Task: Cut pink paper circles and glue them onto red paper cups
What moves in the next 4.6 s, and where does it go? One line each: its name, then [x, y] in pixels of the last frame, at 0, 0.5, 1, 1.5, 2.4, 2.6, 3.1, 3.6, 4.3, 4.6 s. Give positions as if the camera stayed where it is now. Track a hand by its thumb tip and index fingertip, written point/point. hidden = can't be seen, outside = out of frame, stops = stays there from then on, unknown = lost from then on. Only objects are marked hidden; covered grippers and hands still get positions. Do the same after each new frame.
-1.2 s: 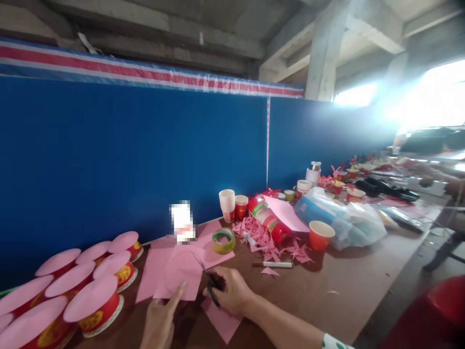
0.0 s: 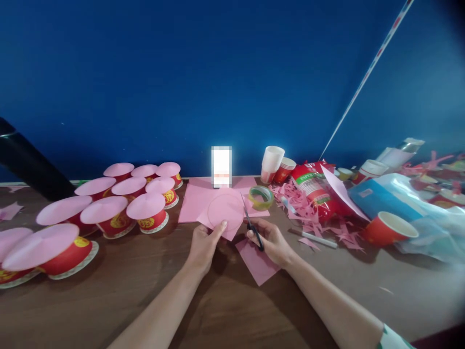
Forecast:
left hand: [227, 223]/[227, 225] [231, 225]/[229, 222] [231, 225]/[229, 221] [231, 226]/[230, 221] [230, 225]/[230, 229] [229, 225]/[229, 231] [228, 225]/[229, 230] [229, 225]/[228, 234] [229, 225]/[231, 226] [229, 225]/[229, 229]

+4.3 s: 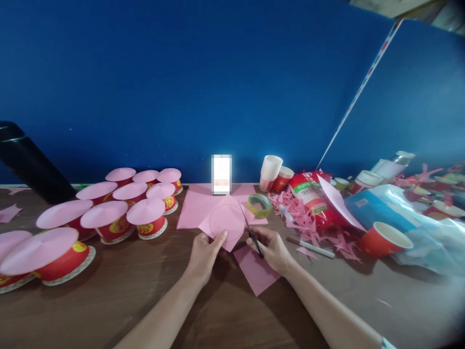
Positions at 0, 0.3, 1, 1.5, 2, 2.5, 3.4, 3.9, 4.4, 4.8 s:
left hand: [228, 232]/[229, 233] [227, 232]/[228, 236] [230, 233]/[226, 244] [229, 233]/[228, 241] [228, 232]/[229, 236] [227, 231]/[226, 238] [229, 232]/[227, 239] [227, 232]/[227, 237] [227, 232]/[226, 237] [229, 234]/[226, 244]
right hand: [247, 242]/[243, 230] [247, 241]/[243, 230] [248, 241]/[244, 230] [247, 241]/[244, 232] [248, 241]/[245, 234] [248, 241]/[246, 237] [247, 242]/[245, 235] [247, 242]/[246, 237] stops

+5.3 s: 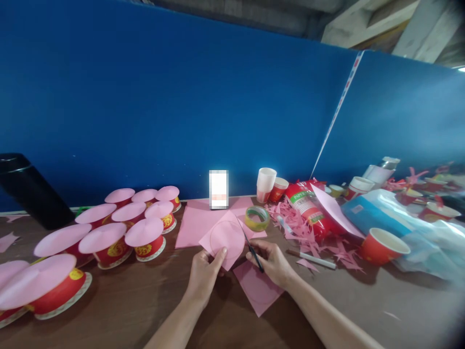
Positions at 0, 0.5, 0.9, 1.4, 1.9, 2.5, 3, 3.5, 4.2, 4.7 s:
pink paper piece with a traced circle: [225, 240] [222, 239] [219, 235] [223, 240] [226, 244] [235, 242] [237, 243] [234, 242] stops
left hand: [227, 249]/[226, 256] [226, 248]/[226, 248] [225, 249]/[223, 248] [227, 254]/[226, 247] [229, 254]/[226, 249] [228, 256]/[228, 246] [226, 250]/[227, 242] stops
right hand: [247, 257]/[247, 255] [248, 251]/[246, 249] [252, 247]/[257, 242] [252, 249]/[258, 252] [251, 250]/[254, 246] [254, 246]/[255, 243] [252, 247]/[252, 235] stops

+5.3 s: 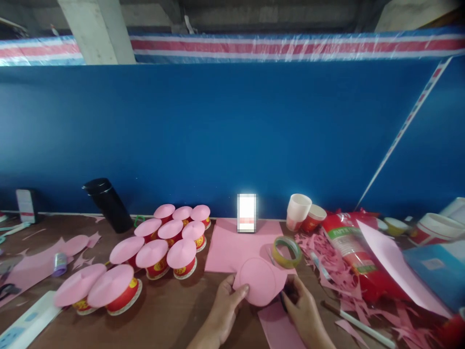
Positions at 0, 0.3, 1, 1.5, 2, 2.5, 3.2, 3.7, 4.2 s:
black-handled scissors: [283, 302] [283, 301] [282, 300] [283, 300] [280, 293] [284, 296] [285, 298] [284, 297] [284, 290]
left hand: [250, 285]/[252, 276] [247, 281]/[250, 273] [245, 279]/[248, 270] [250, 284]/[252, 273] [246, 285]/[248, 267] [253, 290]/[253, 275] stops

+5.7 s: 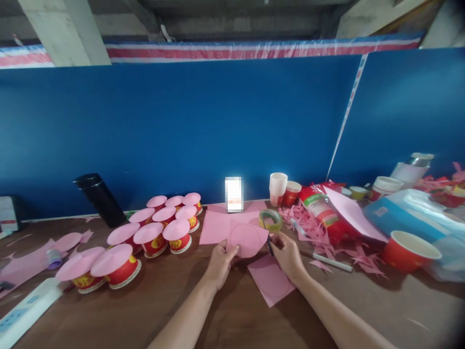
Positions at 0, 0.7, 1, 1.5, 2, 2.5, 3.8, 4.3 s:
pink paper piece with a traced circle: [246, 239] [246, 239] [245, 238] [245, 237] [239, 236] stops
black-handled scissors: [270, 244] [267, 240] [267, 239] [266, 239] [264, 243] [259, 250] stops
left hand: [240, 245]/[242, 241] [241, 245]/[240, 241] [240, 244]/[239, 241] [241, 245]/[240, 241] [239, 243]/[237, 242] [234, 240]/[233, 239] [239, 243]/[237, 241] [239, 243]/[237, 240]
right hand: [269, 242]/[275, 248] [269, 240]/[270, 236] [268, 241]/[268, 229] [267, 242]/[266, 231] [261, 247]/[262, 232] [255, 255]/[254, 244] stops

